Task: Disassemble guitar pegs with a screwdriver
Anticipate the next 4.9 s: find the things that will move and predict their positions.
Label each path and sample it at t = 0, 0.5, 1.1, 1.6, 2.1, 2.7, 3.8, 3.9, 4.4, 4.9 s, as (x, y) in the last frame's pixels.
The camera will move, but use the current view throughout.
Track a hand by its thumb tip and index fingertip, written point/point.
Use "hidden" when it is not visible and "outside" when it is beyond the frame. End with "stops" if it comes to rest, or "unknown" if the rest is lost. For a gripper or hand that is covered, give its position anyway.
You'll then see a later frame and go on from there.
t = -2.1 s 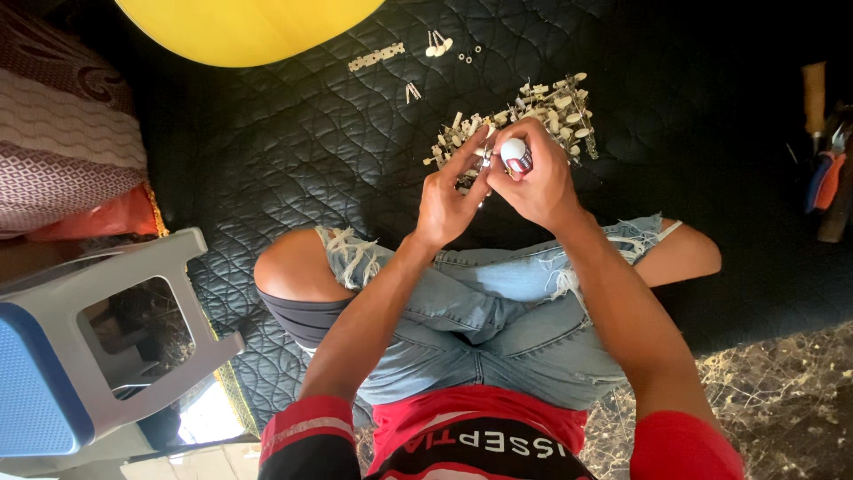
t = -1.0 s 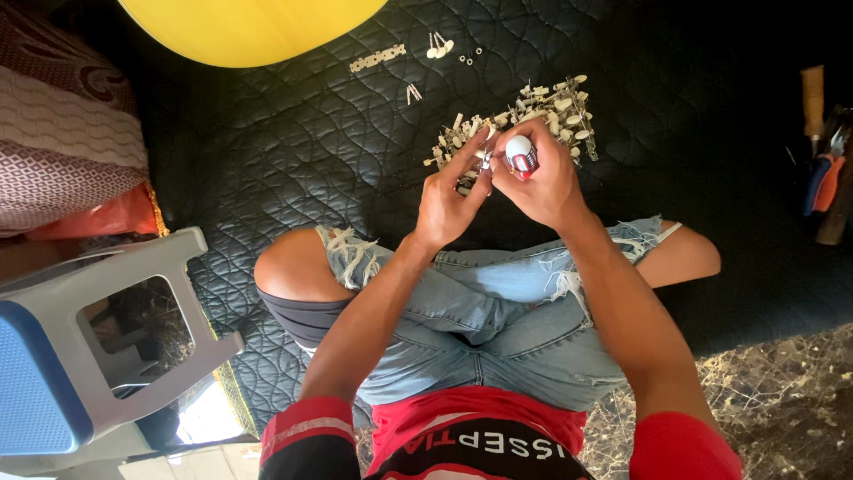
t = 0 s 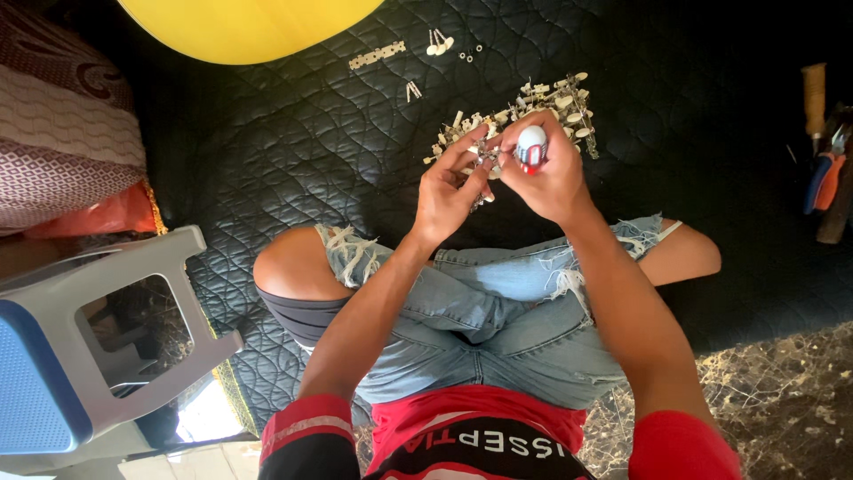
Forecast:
American-flag screwdriver: (532, 149) (550, 128) (557, 124) (529, 153) (560, 117) (498, 25) (491, 20) (484, 22) (472, 27) (467, 51)
metal tuner strip with cream knobs: (481, 169) (478, 172) (476, 171) (476, 169) (469, 163) (471, 169) (468, 158) stops
small metal gear: (494, 148) (511, 144) (513, 142) (492, 145) (519, 121) hidden hidden hidden hidden hidden
right hand: (508, 152)/(510, 144) (519, 149)/(523, 130) (520, 140)/(525, 119) (497, 150)/(495, 137) (512, 127)/(520, 109) (483, 48)/(482, 28) (472, 43)/(479, 26) (468, 43)/(475, 28) (462, 43)/(463, 33) (459, 67)/(466, 45)

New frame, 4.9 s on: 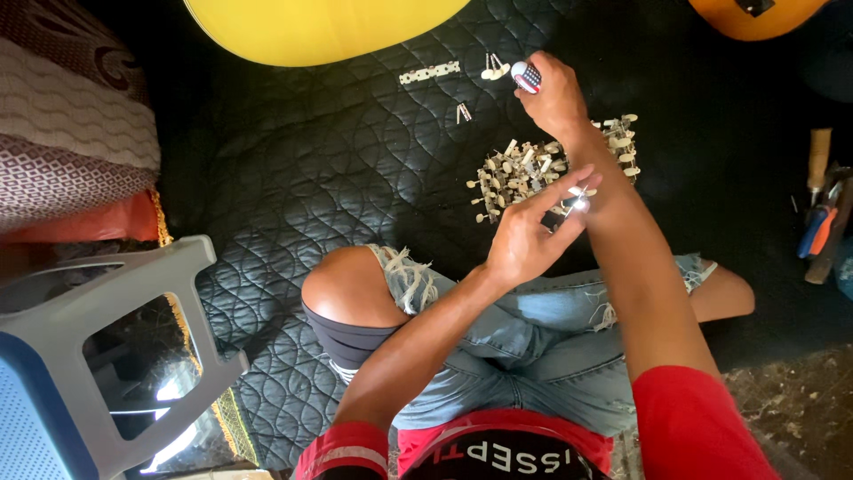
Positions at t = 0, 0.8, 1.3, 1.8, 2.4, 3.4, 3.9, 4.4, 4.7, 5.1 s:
American-flag screwdriver: (526, 79) (538, 75) (545, 69) (632, 99) (625, 191) (628, 187) (652, 193) (645, 197) (639, 195) (658, 179)
metal tuner strip with cream knobs: (577, 201) (580, 202) (577, 201) (576, 193) (572, 232) (569, 246) (554, 208) (554, 209) (550, 209) (557, 221)
white string roller post: hidden hidden hidden hidden (596, 219) (585, 238) (600, 184) (592, 189) (588, 188) (609, 171)
left hand: (584, 210)/(588, 169) (583, 211)/(590, 170) (582, 208)/(589, 165) (581, 201)/(588, 160) (586, 223)/(602, 178) (580, 240)/(610, 209) (575, 194)/(575, 182) (574, 196)/(576, 187) (571, 194)/(574, 185) (598, 209)/(594, 197)
right hand: (514, 94)/(527, 73) (529, 91)/(539, 72) (534, 84)/(553, 72) (590, 111)/(594, 95) (599, 178)/(591, 173) (599, 198)/(603, 180) (609, 190)/(633, 180) (599, 194)/(620, 182) (596, 192)/(614, 179) (621, 169)/(637, 157)

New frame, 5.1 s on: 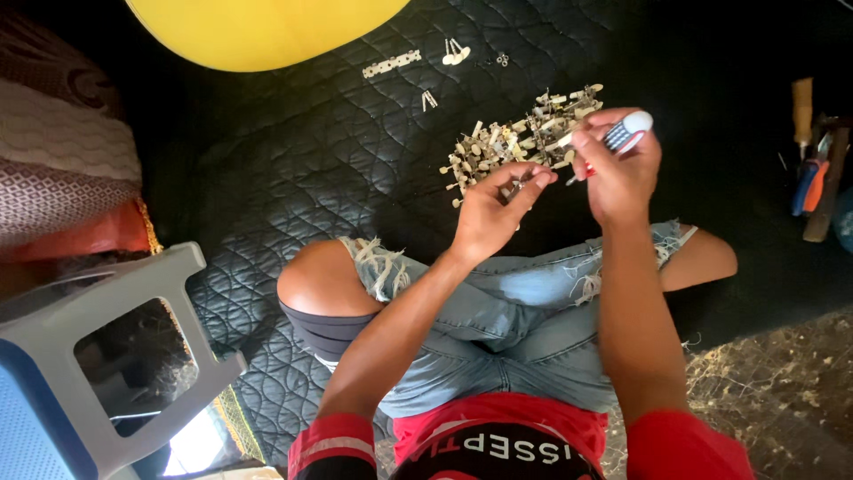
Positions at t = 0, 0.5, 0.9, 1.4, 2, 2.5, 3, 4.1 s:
American-flag screwdriver: (613, 143) (594, 123) (558, 89) (465, 70) (449, 71) (440, 79) (452, 73) (585, 162)
metal tuner strip with cream knobs: (513, 193) (506, 191) (420, 155) (378, 149) (370, 147) (368, 148) (373, 144) (492, 167)
white string roller post: (565, 140) (535, 115) (510, 93) hidden hidden (434, 101) stops
tuning key with cream knob: hidden hidden (426, 131) (372, 121) (365, 119) (363, 120) (369, 116) (511, 142)
left hand: (550, 177)/(547, 166) (545, 179)/(546, 166) (397, 133)/(433, 116) (333, 135)/(366, 102) (326, 131)/(359, 100) (324, 133)/(357, 101) (330, 129)/(363, 99) (485, 152)/(501, 119)
right hand: (575, 137)/(592, 122) (558, 121)/(569, 106) (521, 100)/(532, 80) (457, 87)/(464, 80) (449, 85)/(456, 76) (438, 95)/(443, 81) (439, 96)/(443, 79) (592, 151)/(565, 131)

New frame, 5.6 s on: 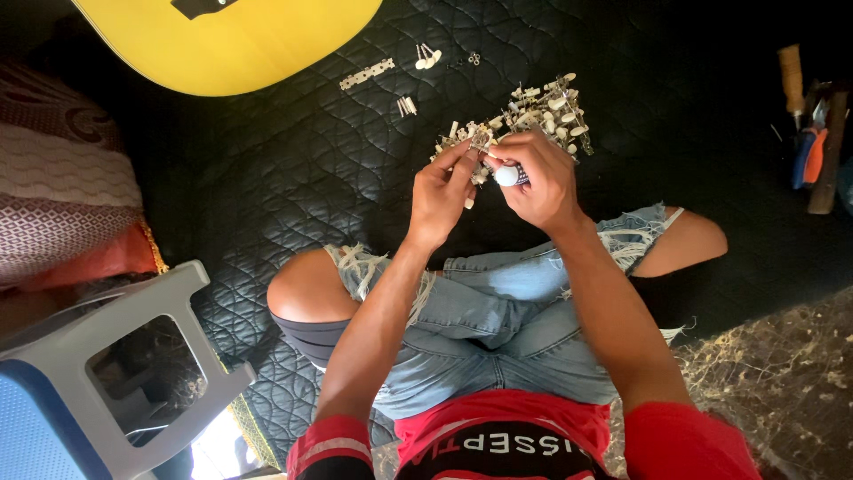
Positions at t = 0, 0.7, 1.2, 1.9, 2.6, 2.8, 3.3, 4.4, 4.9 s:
American-flag screwdriver: (513, 175) (550, 147) (516, 133) (448, 75) (454, 32) (458, 32) (471, 52) (525, 149) (571, 133)
metal tuner strip with cream knobs: (469, 163) (458, 162) (424, 147) (319, 138) (313, 134) (311, 132) (320, 132) (471, 144) (473, 139)
tuning key with cream knob: (485, 151) (513, 125) (467, 104) (422, 83) (439, 46) stops
left hand: (466, 157)/(473, 143) (455, 154)/(462, 146) (411, 135)/(424, 117) (292, 134)/(305, 106) (291, 133)/(298, 104) (289, 133)/(296, 101) (296, 132)/(302, 103) (462, 146)/(462, 115) (469, 154)/(461, 116)
right hand: (486, 157)/(486, 152) (520, 131)/(520, 124) (488, 135)/(497, 125) (431, 84)/(444, 87) (447, 44)/(460, 48) (452, 42)/(465, 45) (454, 64)/(456, 50) (486, 152)/(494, 142) (578, 118)/(567, 102)

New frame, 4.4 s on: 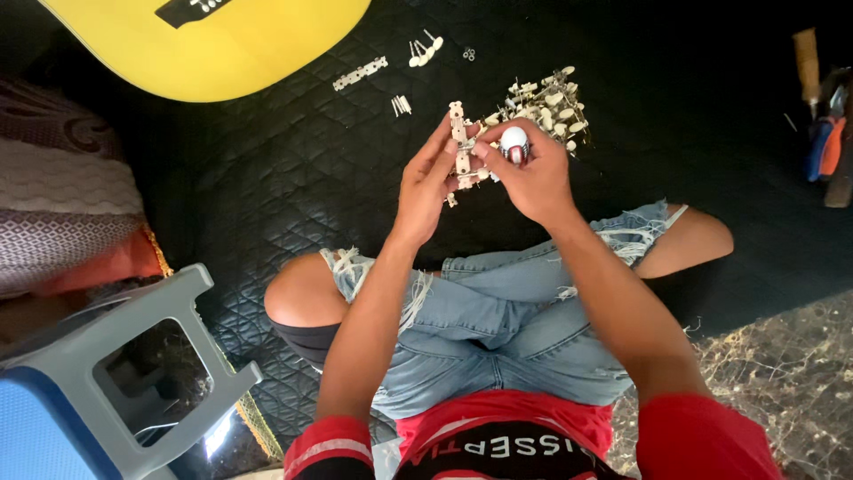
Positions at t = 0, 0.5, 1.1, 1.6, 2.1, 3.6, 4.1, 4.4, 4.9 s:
American-flag screwdriver: (516, 148) (561, 132) (542, 134) (534, 132) (526, 135) (498, 154) stops
metal tuner strip with cream knobs: (461, 144) (462, 139) (457, 139) (454, 138) (447, 139) (427, 143) (425, 143) (428, 138) (429, 137)
left hand: (451, 146)/(451, 114) (458, 155)/(449, 116) (458, 150)/(438, 108) (455, 151)/(442, 122) (443, 149)/(437, 123) (431, 153)/(422, 132) (427, 153)/(419, 132) (437, 149)/(425, 122) (436, 148)/(425, 119)
right hand: (475, 152)/(484, 142) (567, 117)/(557, 99) (550, 128)/(570, 107) (539, 126)/(558, 109) (531, 132)/(551, 112) (504, 159)/(510, 141) (509, 165)/(516, 135) (508, 154)/(532, 120) (509, 154)/(523, 126)

